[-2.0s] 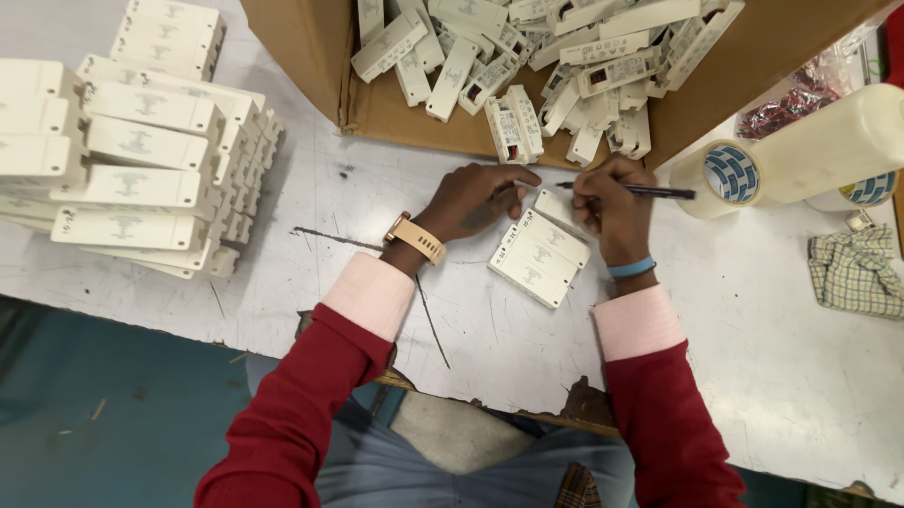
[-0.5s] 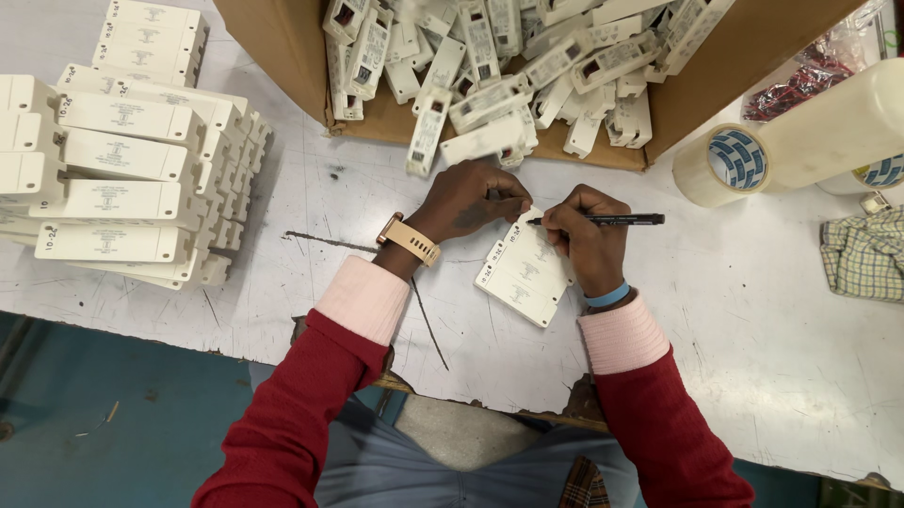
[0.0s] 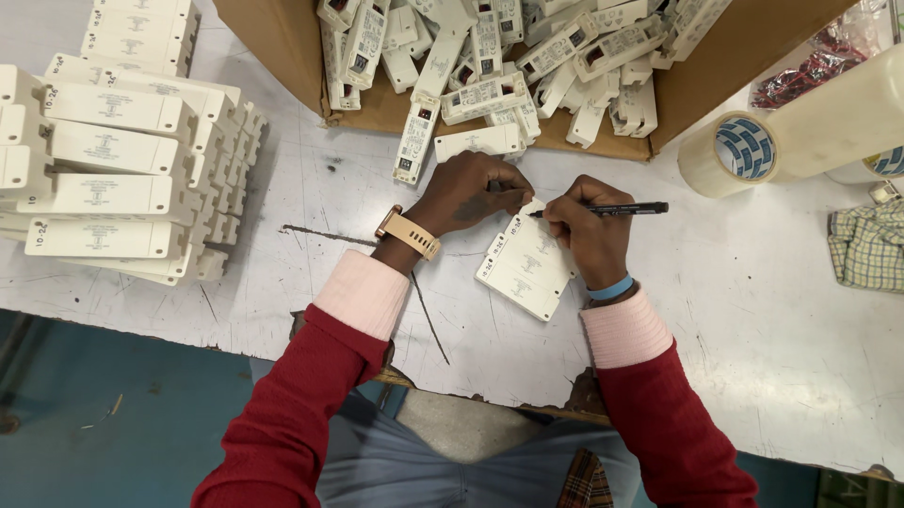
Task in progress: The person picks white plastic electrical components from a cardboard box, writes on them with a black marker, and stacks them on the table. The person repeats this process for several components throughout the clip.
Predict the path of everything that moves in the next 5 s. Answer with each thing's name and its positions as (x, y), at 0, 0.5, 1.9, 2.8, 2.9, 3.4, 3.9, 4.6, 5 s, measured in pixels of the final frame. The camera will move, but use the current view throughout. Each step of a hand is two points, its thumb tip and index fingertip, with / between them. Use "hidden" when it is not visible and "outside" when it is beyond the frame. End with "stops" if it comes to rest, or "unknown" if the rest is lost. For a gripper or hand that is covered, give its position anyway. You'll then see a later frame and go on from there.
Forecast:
black marker: (607, 210) (607, 210) (605, 207) (552, 280) (520, 295) (497, 300) (519, 312) (508, 287) (231, 52)
white plastic component: (514, 286) (514, 286) (514, 286) (469, 352) (451, 380) (389, 322) (361, 313) (27, 155) (5, 171)
white plastic component: (528, 268) (528, 268) (528, 268) (481, 332) (461, 360) (415, 318) (367, 300) (52, 166) outside
pair of white plastic components: (542, 238) (541, 240) (539, 239) (501, 257) (483, 272) (464, 263) (493, 279) (462, 233) (154, 54)
left hand: (529, 199)/(527, 200) (528, 199)/(527, 200) (528, 199)/(527, 199) (461, 343)/(428, 274) (458, 348)/(424, 267) (446, 308)/(369, 253) (409, 298)/(347, 242) (192, 144)/(8, 115) (131, 129)/outside
right hand: (556, 203)/(559, 216) (557, 201)/(560, 216) (558, 196)/(560, 210) (503, 266)/(518, 246) (486, 279)/(499, 259) (445, 289)/(487, 267) (472, 303)/(507, 278) (441, 259)/(488, 243) (152, 89)/(202, 43)

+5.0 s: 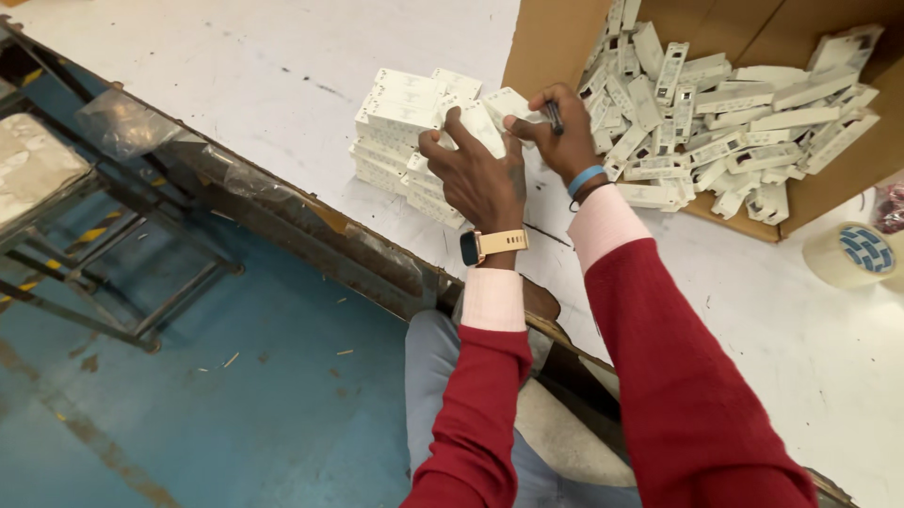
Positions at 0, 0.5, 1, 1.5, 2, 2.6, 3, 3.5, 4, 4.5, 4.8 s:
black marker: (552, 116) (535, 97) (531, 95) (523, 105) (516, 118) (484, 219) (490, 217) (573, 189) (706, 368) (811, 416) (787, 400)
white plastic component: (468, 130) (469, 138) (460, 148) (446, 162) (459, 180) (436, 172) (429, 163) stops
white plastic component: (484, 127) (482, 122) (472, 132) (470, 140) (465, 140) (455, 136) stops
pair of white plastic components: (510, 110) (486, 101) (472, 104) (475, 112) (475, 112) (465, 112) stops
white plastic component: (596, 192) (596, 192) (596, 192) (596, 192) (596, 192) (596, 192) (596, 192) (646, 253) (699, 319) (775, 367) (745, 363)
white plastic component: hidden hidden hidden hidden hidden hidden hidden hidden hidden (630, 223) (620, 246)
left hand: (510, 132)/(451, 113) (504, 155)/(455, 110) (501, 163)/(455, 128) (489, 186)/(441, 164) (498, 195)/(474, 188) (425, 191)/(403, 176) (429, 187)/(391, 166) (465, 218)/(451, 217) (640, 190)/(644, 152) (636, 227)/(622, 196) (623, 250)/(607, 219)
right hand: (505, 123)/(535, 110) (502, 107)/(510, 93) (491, 111)/(502, 88) (475, 127)/(496, 97) (461, 133)/(490, 99) (468, 197)/(468, 194) (466, 189)/(477, 190) (554, 164)/(572, 151) (700, 336)/(709, 321) (799, 374)/(807, 384) (804, 359)/(802, 384)

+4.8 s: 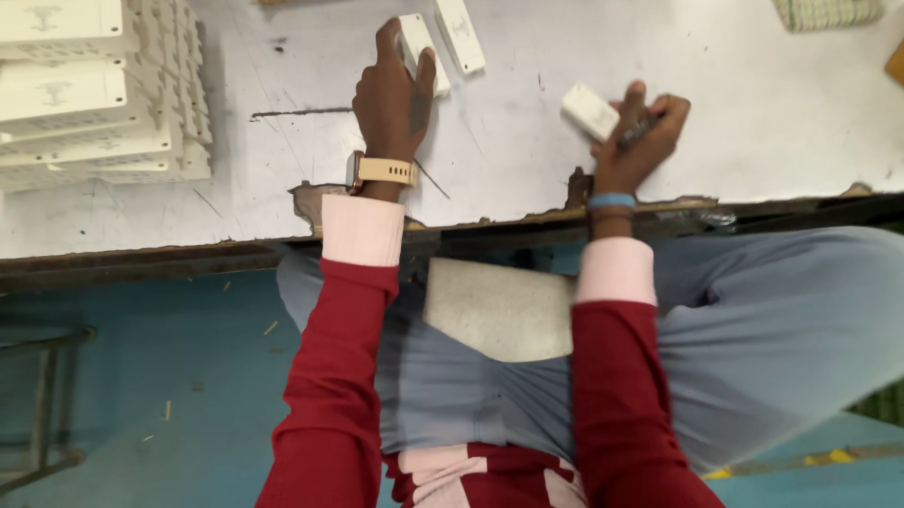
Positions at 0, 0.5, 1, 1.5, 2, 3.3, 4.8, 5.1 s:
black marker: (640, 130) (549, 87) (505, 22) outside (583, 18) (600, 36) (562, 27) (560, 47)
white plastic component: (593, 114) (518, 57) (475, 5) outside outside (535, 48) (509, 52) (506, 49)
white plastic component: (459, 34) (459, 34) (468, 3) outside (545, 14) (542, 49) (520, 51) (521, 52)
white plastic component: (424, 54) (436, 58) (441, 48) (454, 45) (519, 48) (527, 67) (514, 83) (512, 82)
left hand: (428, 56)/(391, 26) (445, 65)/(419, 39) (432, 48)/(398, 10) (453, 52)/(429, 16) (527, 52)/(491, 26) (519, 97)/outside (488, 109)/(522, 8) (490, 109)/(522, 10)
right hand: (640, 77)/(648, 104) (509, 62)/(560, 58) (457, 21)/outside outside (548, 6)/outside (545, 33)/(582, 16) (519, 49)/(516, 45) (517, 61)/(514, 62)

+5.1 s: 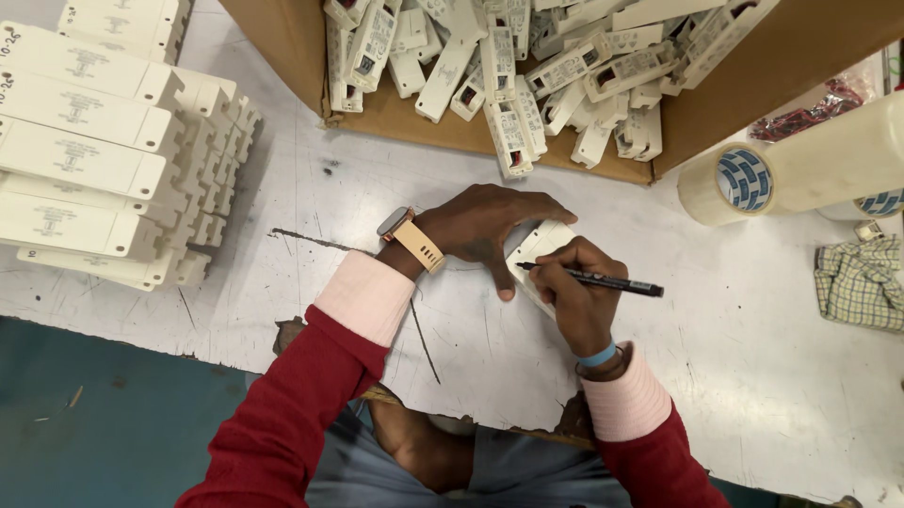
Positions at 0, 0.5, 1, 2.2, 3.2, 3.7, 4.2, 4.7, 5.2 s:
black marker: (593, 278) (589, 277) (591, 278) (591, 276) (596, 273) (606, 266) (605, 266) (610, 265) (614, 265)
white plastic component: (540, 246) (537, 245) (539, 246) (537, 249) (536, 250) (544, 259) (541, 263) (543, 264) (548, 269)
right hand: (544, 266)/(541, 267) (540, 267)/(537, 266) (544, 270)/(538, 268) (546, 265)/(543, 269) (555, 260)/(552, 270) (561, 251)/(563, 264) (559, 252)/(564, 265) (565, 249)/(567, 263) (569, 247)/(572, 262)

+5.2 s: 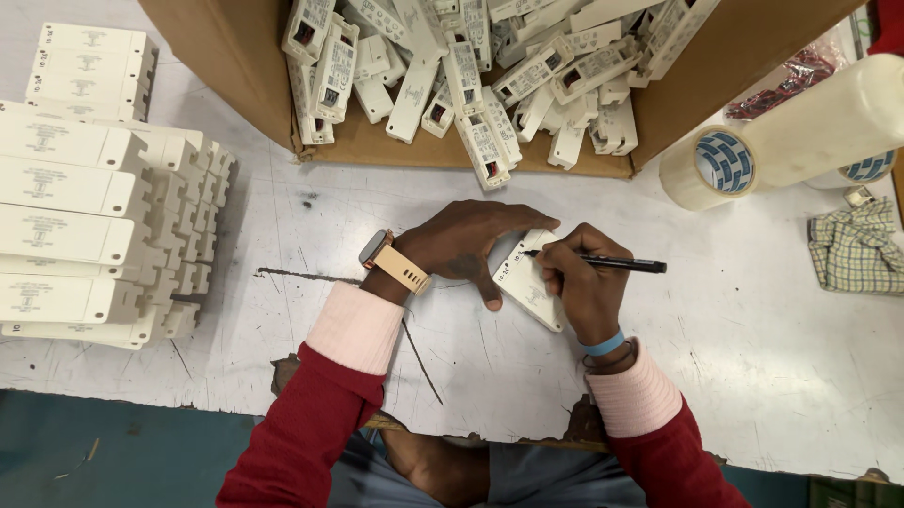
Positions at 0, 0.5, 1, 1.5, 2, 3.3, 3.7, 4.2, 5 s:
black marker: (599, 261) (598, 256) (597, 258) (622, 234) (615, 244) (619, 241) (619, 239) (620, 239) (631, 240)
white plastic component: (544, 241) (542, 239) (545, 240) (555, 254) (554, 252) (556, 253) (558, 254) stops
right hand: (552, 249)/(556, 263) (554, 246)/(555, 260) (551, 250)/(553, 260) (580, 227)/(578, 240) (567, 233)/(567, 246) (572, 227)/(573, 241) (576, 225)/(577, 241) (579, 225)/(579, 240) (587, 226)/(587, 239)

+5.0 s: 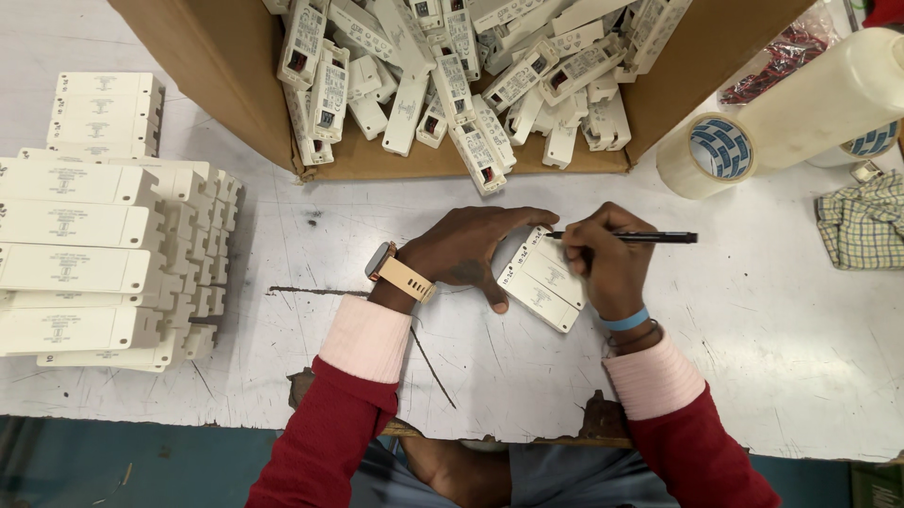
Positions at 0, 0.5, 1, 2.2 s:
black marker: (624, 236) (670, 212) (648, 220) (642, 224)
white plastic component: (547, 279) (521, 263) outside outside
white plastic component: (557, 260) (524, 233) outside outside
white plastic component: (535, 299) (517, 292) outside outside
left hand: (496, 314)/(551, 216) (483, 318)/(480, 195) outside (364, 110)/(275, 51)
right hand: (579, 225)/(581, 238) (638, 171)/(640, 171) (621, 174)/(615, 181) (626, 180)/(596, 194)

